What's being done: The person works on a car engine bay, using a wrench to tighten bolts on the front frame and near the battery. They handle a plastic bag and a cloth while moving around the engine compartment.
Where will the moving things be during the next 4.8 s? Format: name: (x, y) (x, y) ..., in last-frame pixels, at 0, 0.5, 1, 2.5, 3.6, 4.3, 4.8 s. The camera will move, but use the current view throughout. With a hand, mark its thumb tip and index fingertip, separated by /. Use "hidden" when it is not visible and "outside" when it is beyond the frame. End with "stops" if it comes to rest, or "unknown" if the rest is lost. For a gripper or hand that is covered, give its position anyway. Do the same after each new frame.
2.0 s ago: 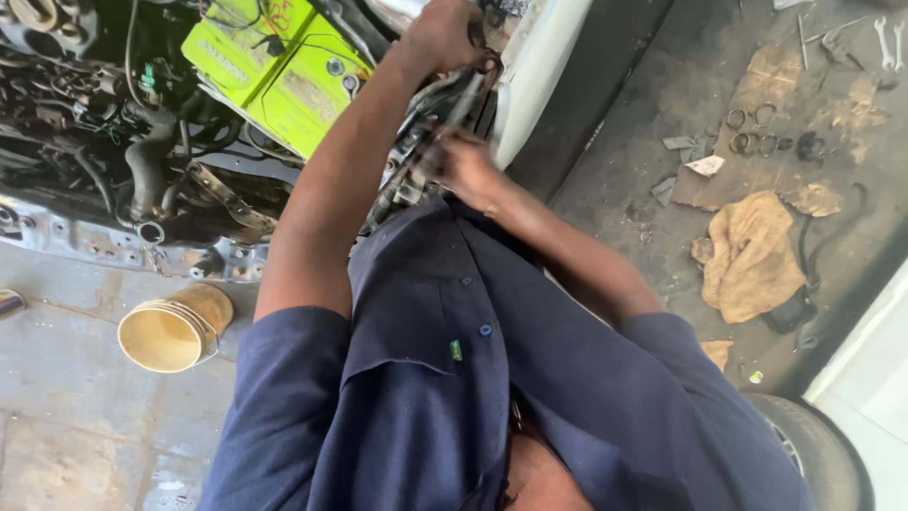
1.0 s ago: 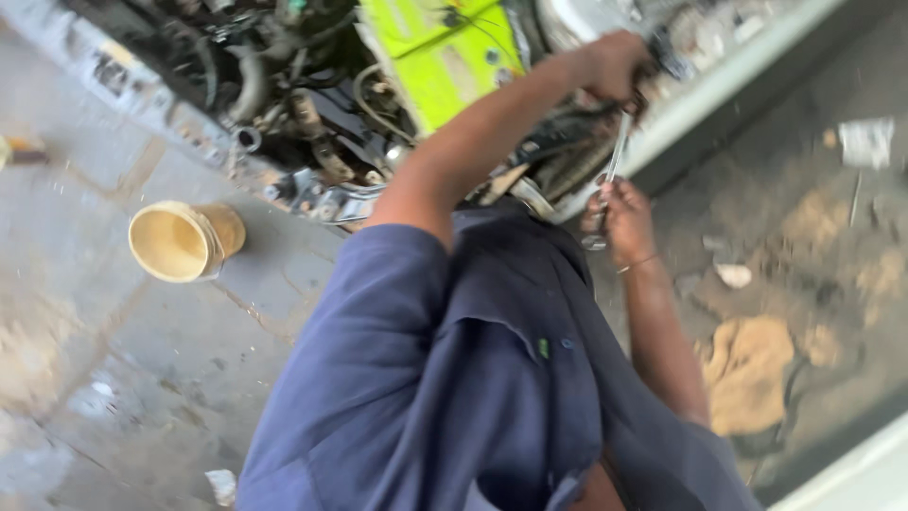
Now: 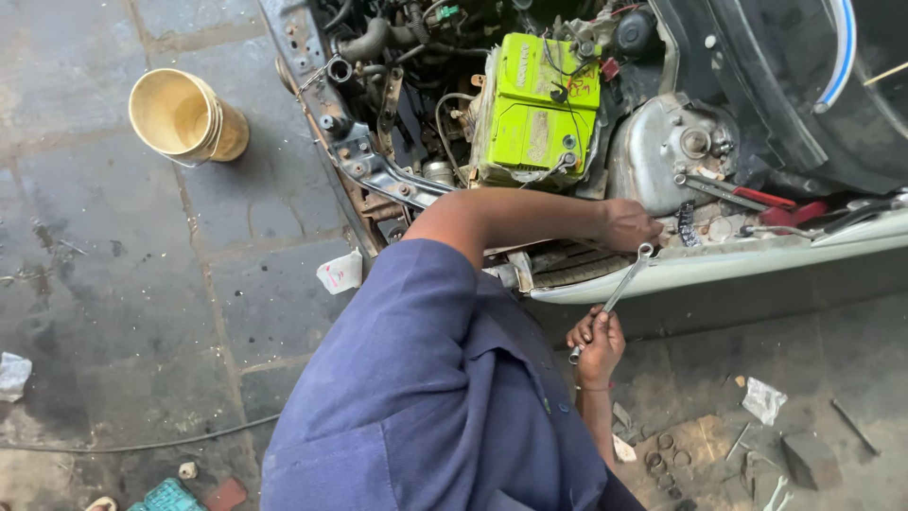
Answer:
silver double-ended ring wrench: (610, 304) (630, 301) (622, 305) (623, 305) (477, 244) (402, 228) (415, 239)
left hand: (644, 246)/(650, 237) (629, 241)/(648, 236) (629, 240)/(652, 236) (635, 247)/(649, 235) (356, 156)/(348, 147) stops
right hand: (605, 315)/(592, 315) (626, 307)/(614, 308) (619, 309)/(606, 311) (618, 310)/(606, 312) (475, 258)/(468, 265) (400, 239)/(397, 247) (411, 252)/(408, 260)

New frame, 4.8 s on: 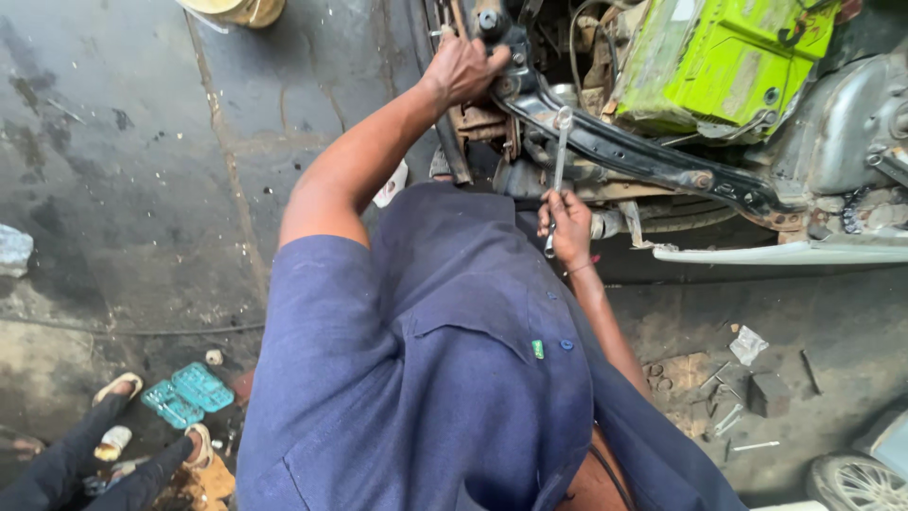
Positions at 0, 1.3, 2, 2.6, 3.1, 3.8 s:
silver double-ended ring wrench: (558, 180) (564, 190) (574, 192) (569, 189) (574, 192) (565, 197)
left hand: (486, 62)/(487, 55) (501, 58)/(478, 58) (501, 66)/(482, 63) (504, 50)/(493, 42) (506, 70)/(484, 52) (507, 36)/(506, 61)
right hand: (552, 195)/(544, 202) (556, 205)/(550, 207) (566, 204)/(558, 208) (561, 200)/(554, 204) (564, 207)/(559, 213) (552, 210)/(548, 212)

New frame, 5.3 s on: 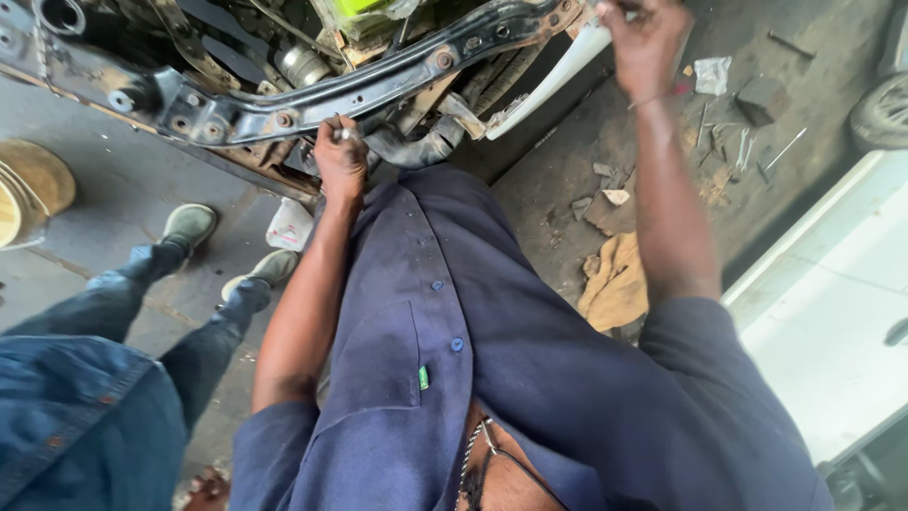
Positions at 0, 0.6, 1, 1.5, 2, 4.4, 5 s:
silver double-ended ring wrench: (342, 141) (334, 140) (335, 162) (333, 160) stops
left hand: (359, 127)/(352, 123) (333, 102)/(314, 128) (307, 107)/(316, 125) (304, 111)/(313, 130) stops
right hand: (602, 3)/outside (583, 3)/(575, 3) outside (586, 2)/(585, 6) outside/(576, 2) unknown

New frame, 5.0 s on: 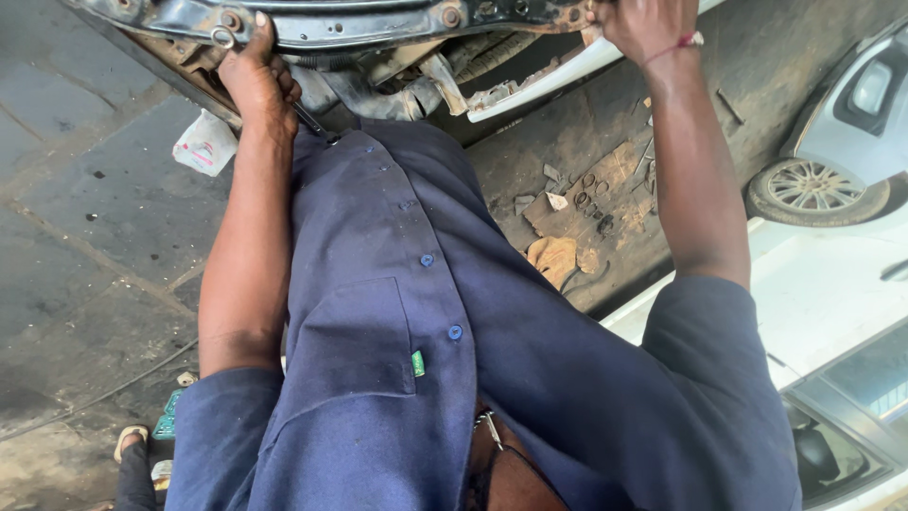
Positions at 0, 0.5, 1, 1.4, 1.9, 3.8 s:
silver double-ended ring wrench: (278, 91) (288, 83) (241, 104) (219, 106) (208, 132) outside
left hand: (263, 18)/(264, 44) (273, 28)/(278, 42) (177, 56)/(189, 39) (146, 64)/(155, 30) (131, 69)/(140, 28) outside
right hand: (609, 3)/(614, 3) (601, 18)/outside (617, 19)/(610, 3) (564, 23)/outside (154, 96)/(117, 71) unknown

